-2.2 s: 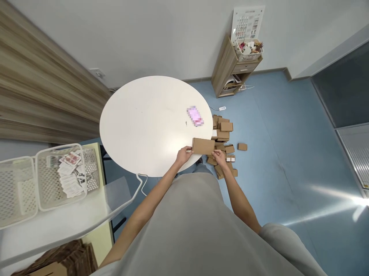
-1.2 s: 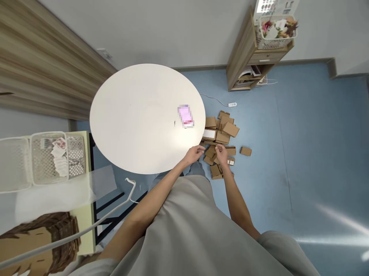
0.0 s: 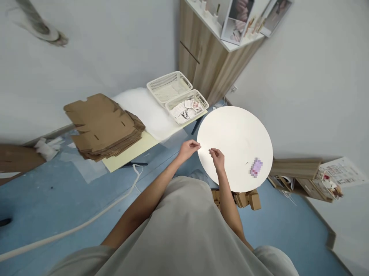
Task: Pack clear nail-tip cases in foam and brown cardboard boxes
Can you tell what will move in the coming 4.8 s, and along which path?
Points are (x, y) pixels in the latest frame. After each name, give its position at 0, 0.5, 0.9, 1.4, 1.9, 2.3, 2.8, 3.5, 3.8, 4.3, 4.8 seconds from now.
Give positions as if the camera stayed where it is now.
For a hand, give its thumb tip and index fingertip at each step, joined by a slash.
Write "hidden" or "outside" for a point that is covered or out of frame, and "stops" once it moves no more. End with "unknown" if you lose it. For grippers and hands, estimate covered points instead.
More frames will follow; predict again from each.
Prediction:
card of pink nail tips: hidden hidden hidden (195, 106) (190, 103) (183, 121) (193, 134) (230, 152) (242, 159) (244, 162) (248, 162)
left hand: (202, 146)/(199, 146) (176, 129)/(173, 131) (171, 111)/(169, 114) (176, 106)/(172, 111) (177, 105)/(175, 109) (186, 117)/(185, 119) (194, 134)/(191, 134) (228, 150)/(227, 154) (243, 159)/(241, 160) (244, 166)/(240, 159) (248, 160)/(245, 161)
right hand: (211, 150)/(210, 150) (190, 127)/(190, 128) (189, 110)/(189, 109) (193, 110)/(191, 106) (187, 107)/(190, 100) (183, 126)/(185, 116) (196, 137)/(197, 140) (237, 153)/(231, 154) (248, 159)/(241, 159) (250, 163)/(245, 164) (256, 162)/(249, 163)

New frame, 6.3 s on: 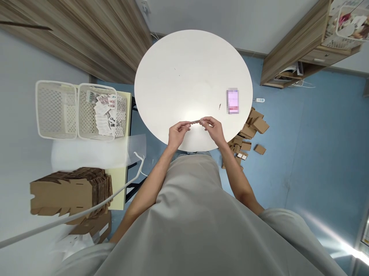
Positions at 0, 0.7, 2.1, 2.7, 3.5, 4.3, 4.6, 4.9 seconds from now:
card of pink nail tips: (195, 122) (195, 128) hidden (167, 123) stops
clear plastic hinged case: hidden hidden hidden hidden (91, 116) (187, 140) (190, 139) (181, 136)
left hand: (190, 124)/(190, 123) (190, 128)/(190, 128) (71, 131)/(74, 128) (68, 142)/(71, 141) (85, 125)/(91, 111) (187, 146)/(192, 135) (189, 146)/(195, 135) (179, 140)/(187, 134)
right hand: (202, 121)/(200, 121) (201, 126)/(201, 127) (61, 106)/(68, 95) (84, 108)/(85, 96) (92, 127)/(102, 116) (183, 149)/(190, 142) (186, 148)/(193, 142) (187, 133)/(192, 126)

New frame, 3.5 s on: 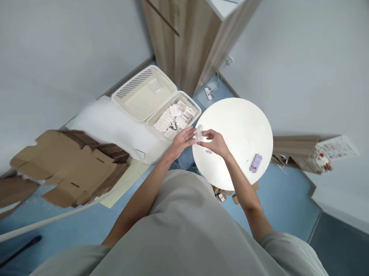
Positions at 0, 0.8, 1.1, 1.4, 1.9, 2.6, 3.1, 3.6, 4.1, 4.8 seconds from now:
card of pink nail tips: (209, 151) (209, 151) (209, 151) (209, 151) (209, 150) (210, 149) (234, 159) (228, 172) (231, 172) (234, 173)
clear plastic hinged case: (199, 133) (239, 184) (240, 183) (241, 181) (225, 166) (185, 154) (214, 161) (229, 171) (229, 169) (232, 170)
left hand: (197, 140)/(195, 126) (242, 191)/(242, 182) (244, 192)/(243, 182) (242, 185)/(241, 180) (229, 167)/(231, 158) (185, 154)/(184, 146) (217, 157)/(216, 153) (234, 167)/(233, 163) (235, 164)/(234, 161) (233, 158)/(234, 157)
right hand: (197, 142)/(203, 136) (239, 192)/(239, 187) (239, 191)/(239, 186) (254, 186)/(253, 180) (242, 157)/(236, 156) (211, 153)/(213, 149) (231, 163)/(238, 157) (227, 177)/(231, 169) (244, 164)/(242, 162) (245, 175)/(242, 171)

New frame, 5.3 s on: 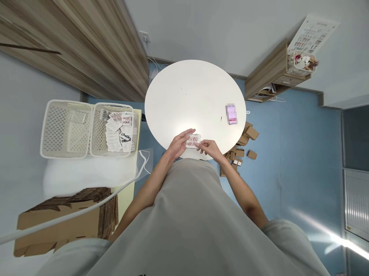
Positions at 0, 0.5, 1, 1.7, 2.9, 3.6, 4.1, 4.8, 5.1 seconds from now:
card of pink nail tips: (193, 141) (195, 137) (174, 138) hidden (174, 138) stops
clear plastic hinged case: (193, 141) (195, 137) (174, 138) stops
white foam sheet: hidden hidden hidden (99, 169) (76, 183) (68, 192) (120, 168) (199, 121) (202, 110)
left hand: (190, 135)/(193, 129) (189, 141)/(185, 131) (173, 143)/(170, 138) (156, 165)/(151, 163) (107, 195)/(105, 191) (104, 181)/(108, 182) (113, 157)/(120, 155) (198, 112)/(198, 111) (192, 88)/(187, 80)
right hand: (195, 143)/(198, 148) (197, 139)/(200, 144) (177, 141)/(178, 143) (171, 155)/(170, 154) (126, 170)/(129, 169) (118, 176)/(122, 174) (162, 155)/(163, 154) (205, 136)/(204, 128) (211, 130)/(208, 134)

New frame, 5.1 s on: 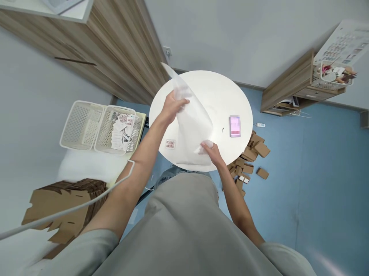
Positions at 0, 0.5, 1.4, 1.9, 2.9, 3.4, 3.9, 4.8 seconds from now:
card of pink nail tips: (170, 143) (171, 143) (173, 143) (177, 147) (189, 153) hidden hidden hidden
clear plastic hinged case: (170, 143) (170, 143) (172, 143) (177, 147) (189, 153) (189, 154) (189, 156) (191, 159)
white foam sheet: (191, 121) (194, 121) (190, 122) (193, 121) (190, 116) (191, 115) (193, 113) (187, 116)
right hand: (202, 142)/(200, 146) (203, 122)/(203, 126) (203, 151)/(206, 154) (209, 152)/(211, 153) (192, 158)/(192, 159) (193, 156)/(194, 156) stops

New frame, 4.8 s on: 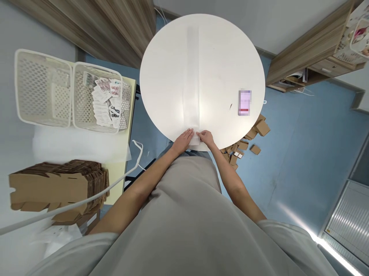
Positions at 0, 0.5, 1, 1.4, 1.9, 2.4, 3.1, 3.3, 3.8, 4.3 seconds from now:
white foam sheet: (192, 86) (184, 87) (180, 84) (179, 84) (188, 92) (181, 92) (186, 99) (189, 106) (187, 99) (187, 101)
left hand: (189, 145)/(196, 132) (190, 141)/(192, 134) (186, 128)/(185, 130) (187, 125)/(186, 120) (191, 136)/(189, 125) (185, 127)/(183, 129) (186, 138)/(187, 126) (186, 139)/(186, 130) (184, 126)/(182, 125) (186, 129)/(189, 120)
right hand: (197, 132)/(199, 135) (201, 137)/(195, 131) (193, 125)/(196, 127) (193, 124)/(188, 119) (192, 136)/(191, 127) (192, 123)/(194, 122) (191, 136)/(187, 127) (189, 140)/(188, 132) (191, 122)/(192, 118) (189, 131)/(188, 121)

